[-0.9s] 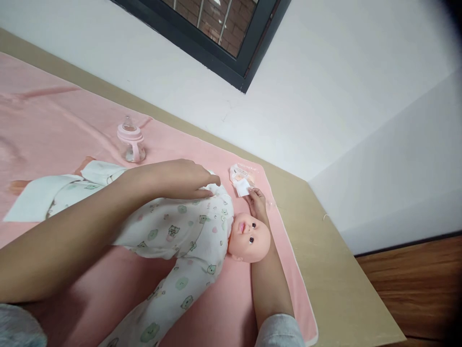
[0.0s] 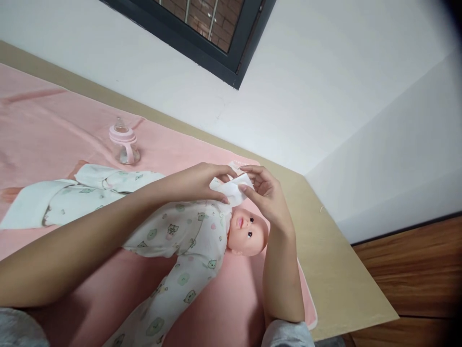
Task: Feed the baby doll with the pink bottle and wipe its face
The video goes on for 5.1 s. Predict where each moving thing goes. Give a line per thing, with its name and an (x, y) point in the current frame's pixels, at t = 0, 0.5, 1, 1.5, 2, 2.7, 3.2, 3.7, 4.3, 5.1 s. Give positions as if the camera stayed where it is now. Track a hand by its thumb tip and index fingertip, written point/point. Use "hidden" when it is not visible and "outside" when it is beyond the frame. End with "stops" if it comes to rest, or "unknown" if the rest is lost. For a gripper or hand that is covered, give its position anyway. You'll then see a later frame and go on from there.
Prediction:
white wipe: (234, 189) (235, 191) (237, 188) (237, 187) (233, 211) (236, 226) (236, 221) (236, 213) (241, 207) (246, 214)
left hand: (230, 200)/(237, 183) (227, 206)/(229, 204) (236, 198)/(234, 197) (243, 190)/(245, 186) (240, 213)/(222, 209) (230, 224)/(225, 221) (227, 219)/(224, 218) (231, 214)/(232, 217) (228, 207)/(236, 216) (230, 212)/(243, 226)
right hand: (242, 185)/(241, 170) (247, 181)/(248, 166) (247, 180)/(248, 166) (238, 186)/(243, 161) (252, 180)/(255, 171) (236, 194)/(236, 190) (239, 193)/(239, 190) stops

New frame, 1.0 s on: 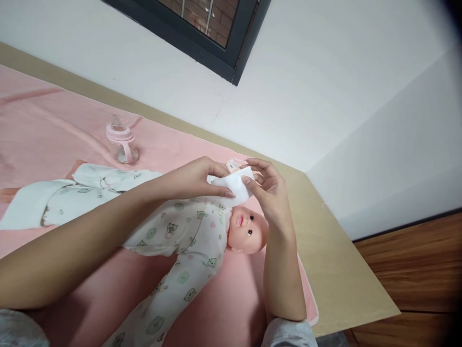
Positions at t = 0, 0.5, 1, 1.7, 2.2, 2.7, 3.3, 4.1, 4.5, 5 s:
white wipe: (235, 186) (235, 185) (232, 209) (236, 224) (236, 220) (236, 211) (241, 205) (246, 212) (245, 208) (242, 219)
left hand: (235, 196)/(233, 195) (241, 188)/(244, 183) (239, 211)/(221, 207) (229, 223)/(224, 219) (227, 217)/(224, 217) (230, 212)/(232, 215) (228, 206)/(236, 214) (229, 210)/(242, 224) (229, 208)/(242, 218) (227, 218)/(229, 229)
right hand: (245, 178)/(247, 163) (236, 183)/(242, 158) (251, 178)/(254, 169) (236, 192)/(236, 188) (239, 191)/(239, 188) stops

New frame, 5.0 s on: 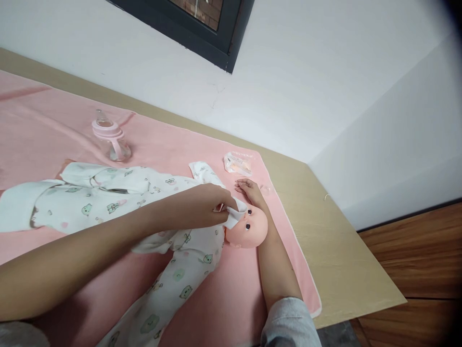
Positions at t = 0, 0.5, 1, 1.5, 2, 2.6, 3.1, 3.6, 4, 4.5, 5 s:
white wipe: (235, 214) (234, 216) (233, 212) (234, 204) (239, 199) (245, 209) (243, 204) (228, 187) (212, 173) (216, 175) (247, 178)
left hand: (221, 213)/(223, 224) (224, 215)/(218, 217) (224, 212)/(218, 218) (228, 207)/(225, 213) (225, 202)/(235, 206) (227, 210)/(242, 220) (227, 206)/(241, 215) (220, 189)/(232, 194) (206, 170)/(217, 174) (204, 163)/(209, 162) (131, 104)/(134, 105)
right hand: (238, 183)/(238, 182) (238, 182)/(238, 182) (238, 182)/(237, 182) (238, 183)/(238, 182) (238, 183)/(237, 182) (238, 182)/(237, 182) (238, 183)/(237, 182) (244, 182)/(242, 177) (244, 191)/(224, 191) (239, 182)/(223, 180) (255, 178)/(250, 172)

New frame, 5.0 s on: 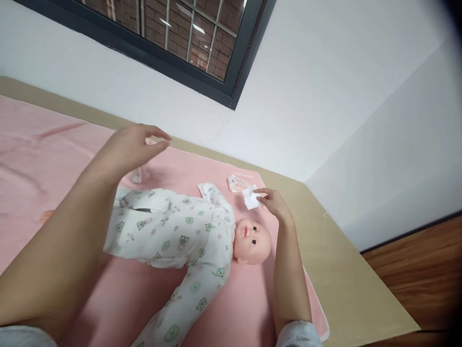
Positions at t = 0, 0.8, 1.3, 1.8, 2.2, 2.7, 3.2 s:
pink baby bottle: (139, 173) (139, 173) (139, 169) (139, 165) (178, 158) (232, 192) (235, 194)
white wipe: (250, 198) (244, 184) (244, 184) (244, 184) (244, 184) hidden hidden
clear bottle cap: (268, 208) (268, 208) (264, 202) (265, 208) (275, 196) hidden hidden
left hand: (168, 144)/(167, 143) (121, 148)/(125, 138) unknown
right hand: (258, 198)/(253, 193) (261, 189)/(258, 185) (264, 204)/(268, 197) (263, 209)/(274, 203) (271, 194)/(281, 193) (257, 193)/(271, 167) (236, 202)/(262, 166)

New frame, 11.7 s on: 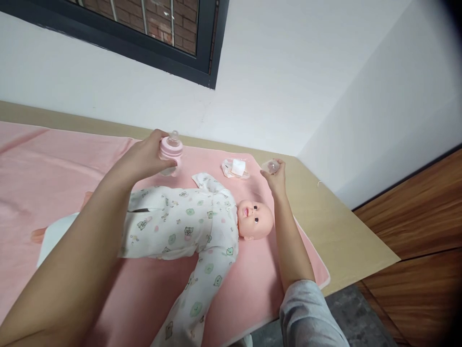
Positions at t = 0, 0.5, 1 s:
pink baby bottle: (171, 154) (161, 163) (153, 169)
clear bottle cap: (271, 167) (265, 186) (266, 186)
right hand: (262, 171)/(274, 161) (263, 189)/(270, 180) (264, 182)/(271, 179)

